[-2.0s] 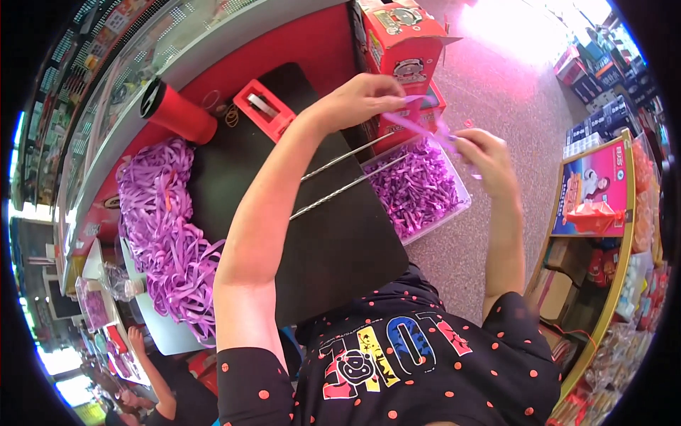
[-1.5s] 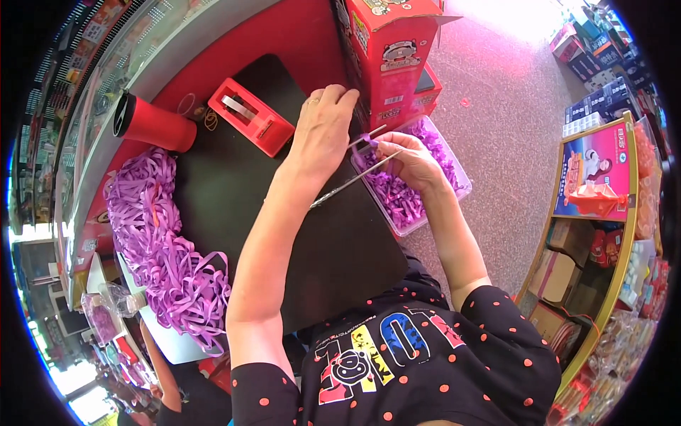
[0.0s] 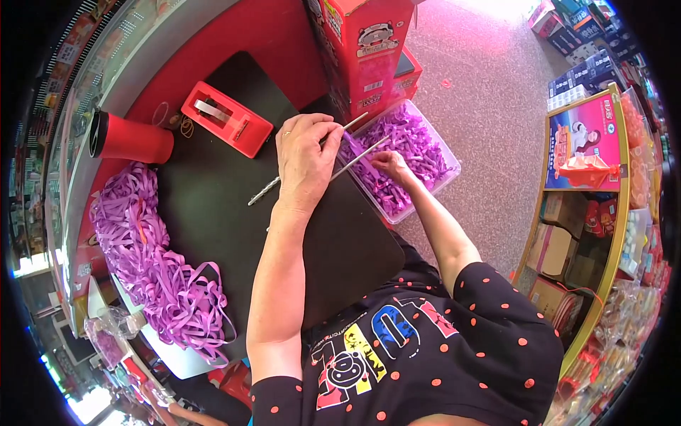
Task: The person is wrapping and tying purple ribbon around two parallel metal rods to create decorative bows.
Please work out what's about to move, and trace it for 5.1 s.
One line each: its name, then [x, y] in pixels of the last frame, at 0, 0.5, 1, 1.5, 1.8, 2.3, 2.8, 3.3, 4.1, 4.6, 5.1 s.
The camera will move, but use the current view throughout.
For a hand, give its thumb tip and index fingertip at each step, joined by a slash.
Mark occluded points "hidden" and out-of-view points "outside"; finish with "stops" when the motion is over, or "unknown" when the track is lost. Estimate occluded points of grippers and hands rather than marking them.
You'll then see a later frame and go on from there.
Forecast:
purple ribbon strip: [360, 152] [363, 163] [381, 182] [396, 199] [401, 202] [344, 99] [329, 103] [365, 138] [376, 167] [380, 174] [346, 121]
right hand: [371, 163]/[371, 162] [382, 191]/[383, 186] [420, 247]/[422, 240] [438, 273]/[442, 265] [451, 280]/[456, 274] [388, 4]/outside [297, 24]/[286, 36] [342, 113]/[330, 108] [442, 197]/[420, 185] [464, 209]/[429, 192] [369, 32]/[333, 36]

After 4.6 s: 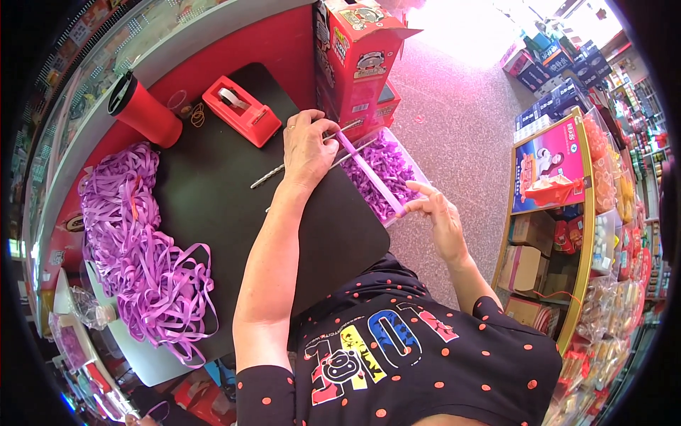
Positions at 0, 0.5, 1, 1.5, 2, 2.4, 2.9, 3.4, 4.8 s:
purple ribbon strip: [368, 170] [343, 125] [346, 146] stops
small piece of clear tape: hidden hidden hidden hidden hidden hidden [254, 101] [250, 91] [376, 158]
left hand: [328, 141]/[334, 130] [327, 143]/[328, 138] [328, 143]/[326, 139] [323, 127]/[320, 112] [361, 153]/[374, 158] [338, 152]/[361, 143] [344, 149]/[366, 139] [348, 147]/[366, 140] [380, 157]/[365, 143]
right hand: [440, 193]/[409, 186] [372, 54]/[342, 57] [347, 112]/[333, 115] [379, 148]/[364, 149] [369, 131]/[362, 136] [363, 131]/[361, 132] [256, 96]/[263, 100] [252, 85]/[260, 88] [385, 162]/[380, 158]

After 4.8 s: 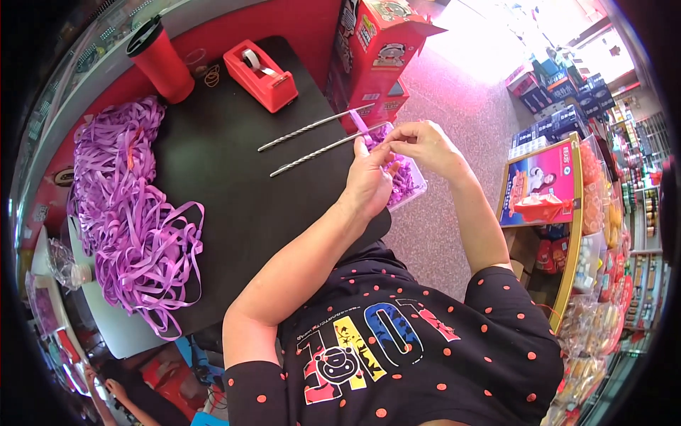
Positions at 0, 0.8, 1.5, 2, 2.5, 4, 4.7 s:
left hand: [389, 141]/[374, 128] [387, 145]/[376, 130] [391, 144]/[373, 127] [390, 147]/[368, 131] [391, 147]/[373, 131] [391, 165]/[366, 130] [386, 164]/[368, 133]
right hand: [393, 147]/[388, 143] [403, 143]/[399, 133] [363, 121]/[363, 124] [363, 121]/[368, 120] [365, 119]/[364, 119] [368, 107]/[362, 124] [355, 130]/[347, 137]

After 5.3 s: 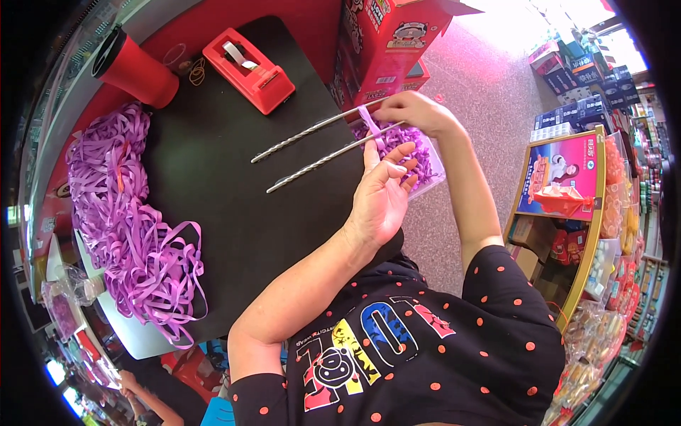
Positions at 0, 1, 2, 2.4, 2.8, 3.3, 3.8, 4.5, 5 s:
purple ribbon strip: [370, 122] [372, 122] [388, 109] [410, 97] hidden hidden hidden hidden hidden
purple ribbon strip: hidden hidden hidden hidden hidden [141, 284] [134, 264] [119, 277] hidden
right hand: [375, 121]/[380, 125] [394, 121]/[374, 110] [375, 91]/[372, 91] [397, 85]/[398, 88] [432, 112]/[425, 109] [441, 159]/[435, 154] [431, 163]/[425, 156] [425, 159]/[419, 154] [458, 140]/[456, 130]

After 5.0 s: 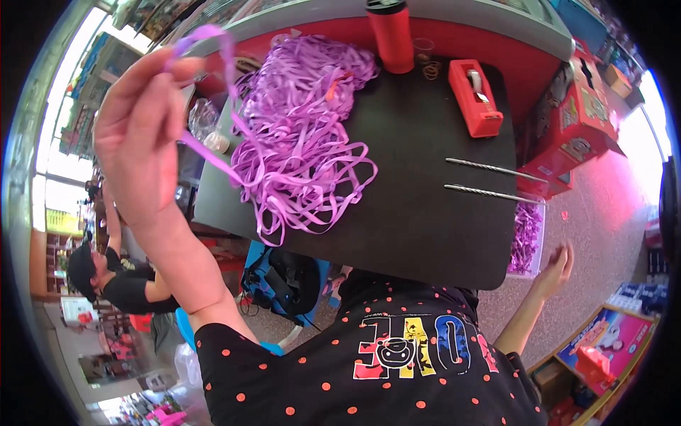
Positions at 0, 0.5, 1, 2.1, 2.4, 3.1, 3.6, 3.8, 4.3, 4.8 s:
purple ribbon strip: [228, 69] [597, 221] [559, 199] [517, 182] [516, 183] [504, 201] [496, 210] [499, 218] [511, 245] [516, 254]
left hand: [138, 99]/[149, 57] [603, 218]/[604, 213] [571, 189]/[566, 186] [519, 177]/[519, 171] [520, 177]/[519, 171] [522, 178]/[521, 174] [521, 176]/[519, 171] [521, 174]/[518, 170] [521, 168]/[518, 164] [519, 167]/[517, 165]
right hand: [563, 246]/[565, 238] [608, 220]/[590, 207] [568, 208]/[562, 204] [524, 185]/[517, 182] [515, 185]/[513, 174] [490, 216]/[491, 211] [476, 247]/[479, 243] [478, 268]/[479, 265] [483, 319]/[490, 318] [500, 333]/[508, 328]

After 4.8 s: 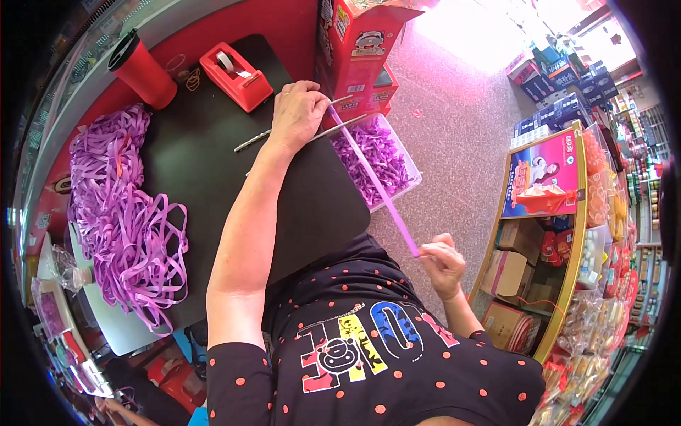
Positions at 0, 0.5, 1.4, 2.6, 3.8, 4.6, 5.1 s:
purple ribbon strip: [373, 179] [334, 67] [321, 95] [356, 149] [338, 118] stops
left hand: [324, 102]/[323, 102] [329, 105]/[327, 104] [321, 116]/[328, 105] [320, 114]/[326, 103] [320, 114]/[322, 107] [340, 131]/[350, 132] [326, 116]/[359, 114]
right hand: [419, 256]/[422, 246] outside [317, 40]/[303, 47] [400, 195]/[392, 176] [344, 68]/[328, 68] [371, 114]/[357, 119] [365, 108]/[356, 114]

